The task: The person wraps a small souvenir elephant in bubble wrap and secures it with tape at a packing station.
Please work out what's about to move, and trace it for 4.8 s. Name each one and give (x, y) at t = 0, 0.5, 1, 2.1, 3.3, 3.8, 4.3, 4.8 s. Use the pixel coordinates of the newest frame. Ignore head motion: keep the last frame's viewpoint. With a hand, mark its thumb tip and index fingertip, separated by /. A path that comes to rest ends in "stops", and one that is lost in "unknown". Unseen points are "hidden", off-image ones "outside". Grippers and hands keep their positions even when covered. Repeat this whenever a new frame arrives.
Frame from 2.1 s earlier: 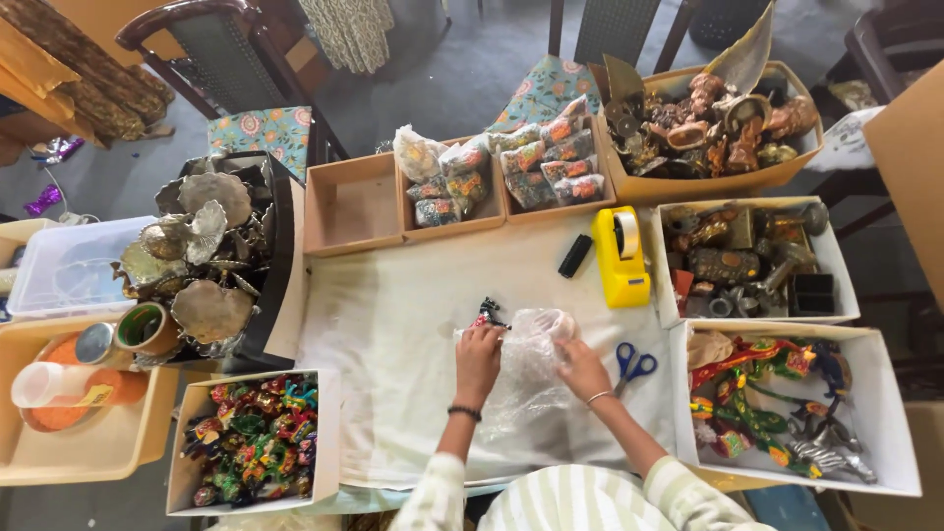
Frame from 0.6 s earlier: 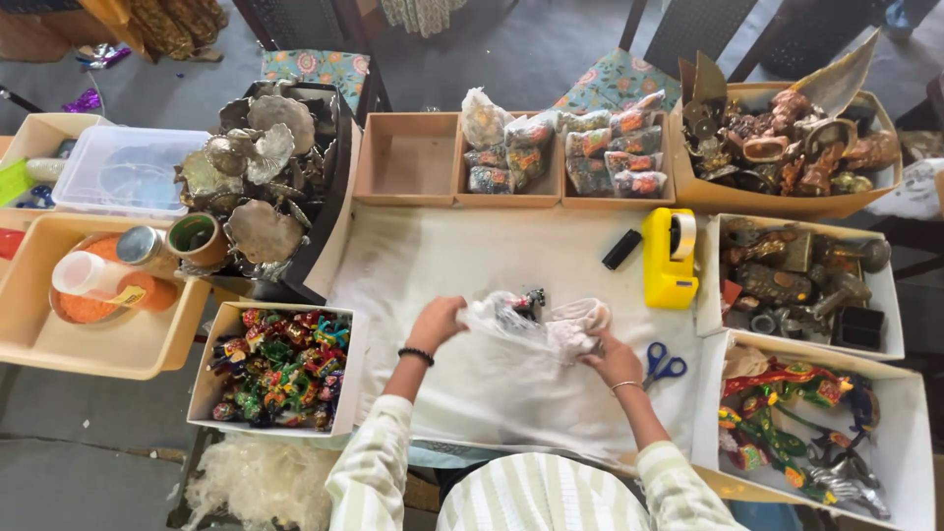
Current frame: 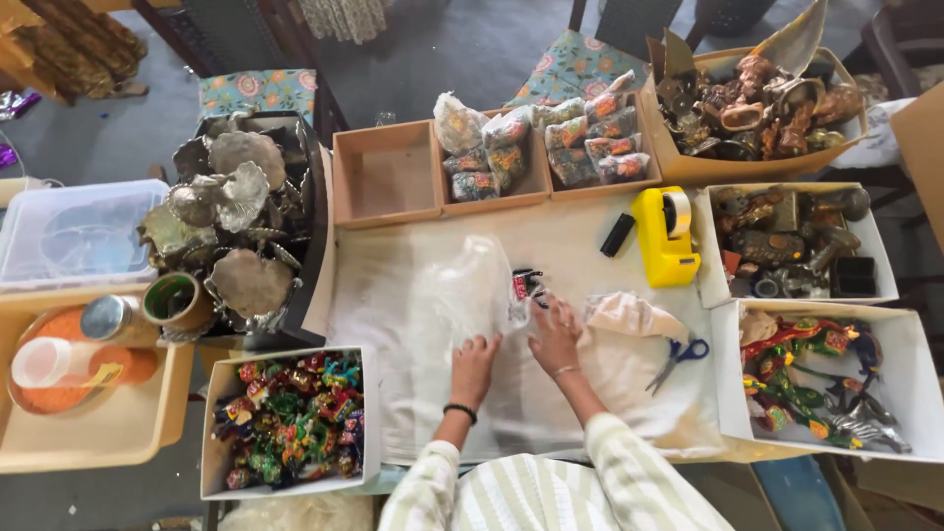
small black painted elephant figurine: (527, 285) (572, 271) (527, 309) (564, 334) (490, 307) (490, 307) (490, 307) (481, 318)
clear bubble wrap sheet: (475, 292) (472, 312) (459, 301) (481, 301) (497, 314) (505, 319) (503, 323) (494, 322)
left hand: (483, 354)/(497, 332) (487, 374)/(509, 350) (471, 340)/(466, 331) (527, 349)/(516, 329) (441, 341)/(443, 344) (455, 332)/(460, 340) (465, 352)/(446, 342) (468, 366)/(447, 348)
right hand: (531, 336)/(534, 299) (551, 265)/(571, 256) (506, 332)/(519, 312) (566, 309)/(573, 321) (485, 361)/(491, 351) (482, 378)/(486, 375) (487, 330)/(492, 324) (489, 326)/(485, 305)

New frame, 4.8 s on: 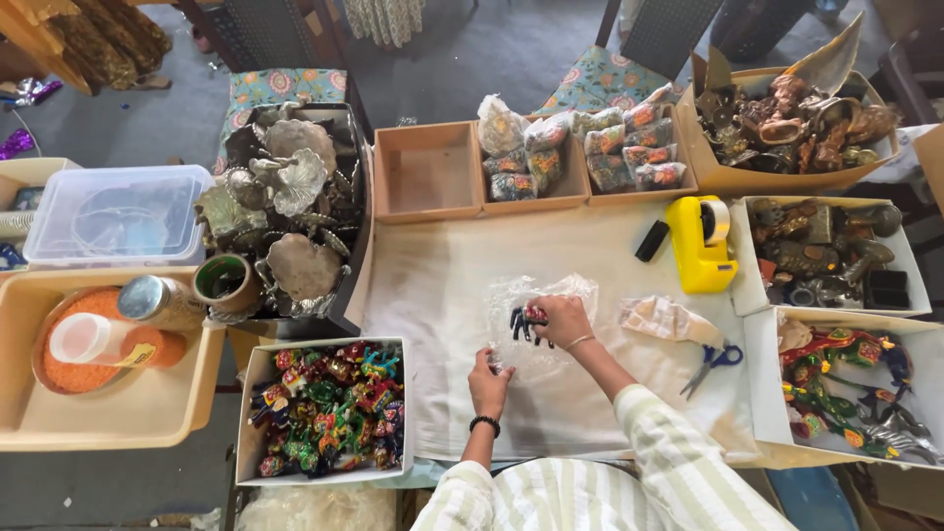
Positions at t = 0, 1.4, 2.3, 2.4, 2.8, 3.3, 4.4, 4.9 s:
small black painted elephant figurine: (528, 320) (542, 334) (542, 338) (545, 336) (539, 332) (548, 333) (543, 341) (535, 360)
clear bubble wrap sheet: (538, 324) (546, 321) (547, 324) (549, 322) (545, 317) (554, 326) (546, 339) (530, 351)
left hand: (513, 369)/(490, 350) (512, 346)/(502, 324) (501, 318)/(500, 329) (498, 317)/(498, 324) (545, 353)/(541, 325) (546, 348)/(546, 327) (555, 346)/(548, 334) (526, 360)/(520, 355)
right hand: (536, 328)/(532, 307) (586, 327)/(591, 343) (584, 334)/(591, 348) (585, 334)/(592, 347) (570, 311)/(587, 308) (591, 300)/(587, 295) (557, 332)/(552, 317) (554, 376)/(550, 357)

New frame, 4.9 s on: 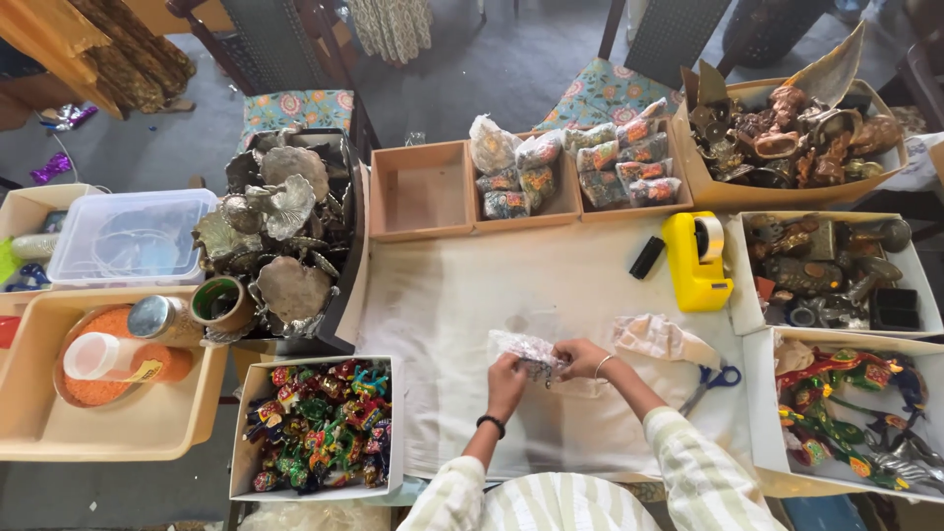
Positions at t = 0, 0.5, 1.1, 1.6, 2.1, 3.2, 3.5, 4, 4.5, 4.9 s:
small black painted elephant figurine: (538, 364) (539, 366) (550, 365) (542, 363) (554, 347) (629, 369) stops
clear bubble wrap sheet: (534, 355) (525, 358) (548, 342) (552, 354) (523, 353) (506, 312) (530, 315) (517, 350) (512, 324) (462, 319)
left hand: (529, 363)/(524, 359) (503, 357)/(487, 339) (538, 361)/(535, 338) (537, 438)/(537, 427) (505, 385)/(468, 344) (532, 366)/(550, 355) (503, 370)/(518, 362) (545, 399)/(552, 391) (563, 381)/(563, 368) (505, 377)/(493, 363)
right hand: (557, 382)/(554, 363) (557, 381)/(561, 368) (580, 317)/(580, 301) (547, 365)/(546, 347) (555, 354)/(551, 332) (562, 343)/(562, 336) (577, 342)/(581, 339) (575, 335)/(585, 319) (546, 357)/(543, 339) (637, 381)/(627, 355)

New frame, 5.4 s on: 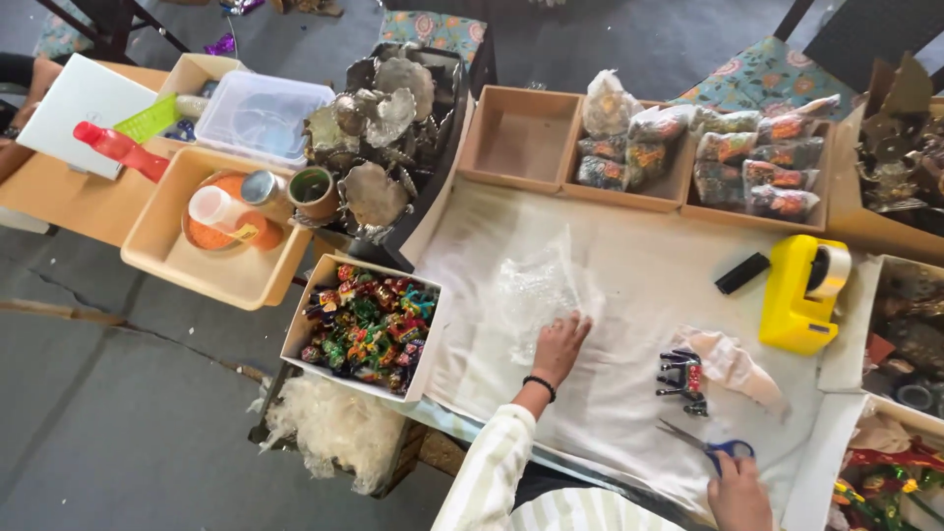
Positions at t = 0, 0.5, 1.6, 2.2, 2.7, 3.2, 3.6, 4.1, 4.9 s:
clear bubble wrap sheet: (543, 298) (559, 290) (545, 274) (529, 276) (502, 273) (503, 276) (507, 278) (504, 271) (484, 247)
blue-handled scissors: (711, 448) (696, 457) (637, 396) (584, 381) (553, 352) (547, 343) (547, 340) (555, 340) (562, 341)
left hand: (572, 338)/(582, 321) (576, 360)/(574, 330) (529, 332)/(507, 312) (531, 329)/(519, 328) (525, 328)/(524, 328) (531, 333)/(529, 332) (534, 336)/(514, 316) (526, 326)/(501, 315) (526, 298)/(505, 289)
right hand: (715, 476)/(718, 449) (715, 473)/(709, 454) (666, 436)/(670, 403) (606, 407)/(607, 390) (569, 370)/(561, 376) (564, 356)/(557, 366) (564, 357)/(556, 364) (569, 353)/(560, 359) (578, 360)/(570, 365)

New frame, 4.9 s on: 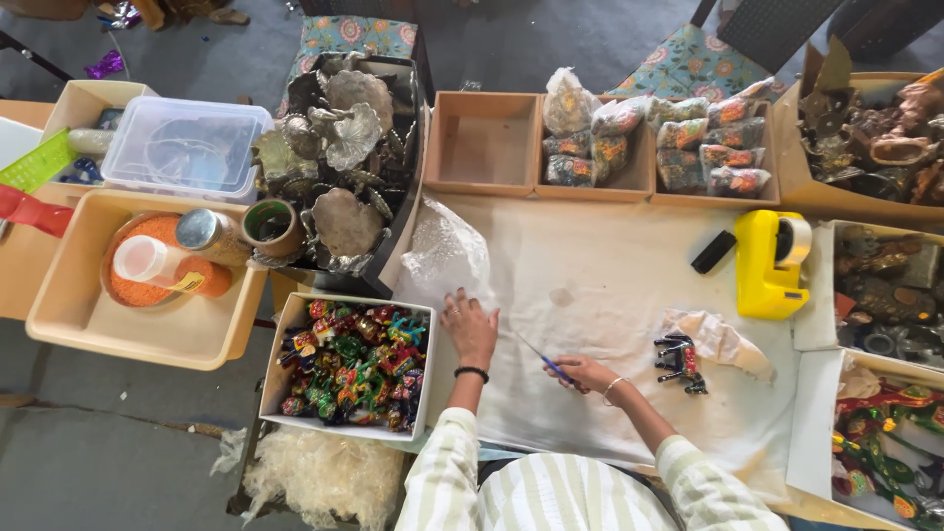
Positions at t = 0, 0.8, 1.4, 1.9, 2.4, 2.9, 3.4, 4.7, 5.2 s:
clear bubble wrap sheet: (447, 258) (459, 266) (479, 275) (485, 269) (489, 267) (489, 267) (489, 265) (487, 280) (481, 284)
left hand: (495, 309)/(473, 300) (493, 315)/(498, 306) (507, 342)/(503, 327) (499, 334)/(510, 307) (491, 354)/(511, 312) (493, 358)/(513, 313) (494, 355)/(512, 308) (486, 329)/(500, 313) (458, 331)/(488, 319)
right hand: (555, 370)/(546, 374) (574, 372)/(560, 376) (566, 372)/(556, 381) (556, 368)/(547, 377) (555, 356)/(544, 364) (551, 365)/(544, 370) (537, 361)/(528, 362) (577, 350)/(574, 351) (490, 366)/(491, 364)

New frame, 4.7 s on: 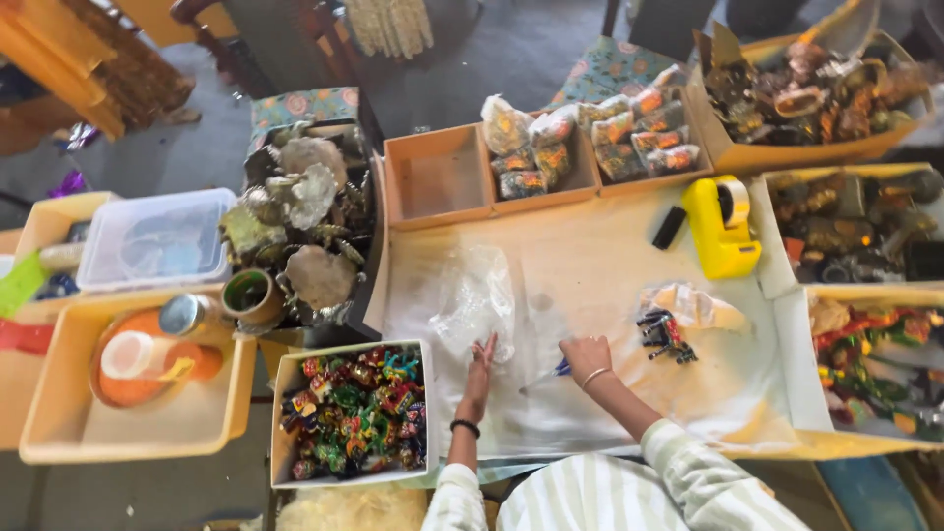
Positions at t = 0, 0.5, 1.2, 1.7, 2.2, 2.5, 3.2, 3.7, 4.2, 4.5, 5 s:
clear bubble wrap sheet: (475, 302) (470, 307) (468, 311) (468, 311) (468, 311) (468, 311) (469, 320) (523, 305) (546, 312) (554, 313) (538, 316)
blue-handled scissors: (558, 370) (547, 371) (547, 371) (547, 371) (547, 371) (546, 363) (648, 334) (697, 405) (725, 393) stops
left hand: (482, 348)/(493, 333) (456, 355)/(483, 341) (532, 379)/(506, 352) (528, 374)/(507, 348) (529, 374)/(509, 350) (529, 373)/(511, 348) (528, 364)/(508, 350) (557, 363)/(566, 342) (567, 391)/(565, 363) (519, 323)/(499, 308) (481, 314)/(478, 316)
right hand: (572, 356)/(569, 357) (492, 385)/(493, 382) (828, 371)/(827, 368) (866, 384)/(857, 383) (808, 355)/(847, 351) (568, 388)/(560, 361) (657, 345)/(645, 333) (698, 393)/(680, 380) (579, 356)/(574, 326) stops

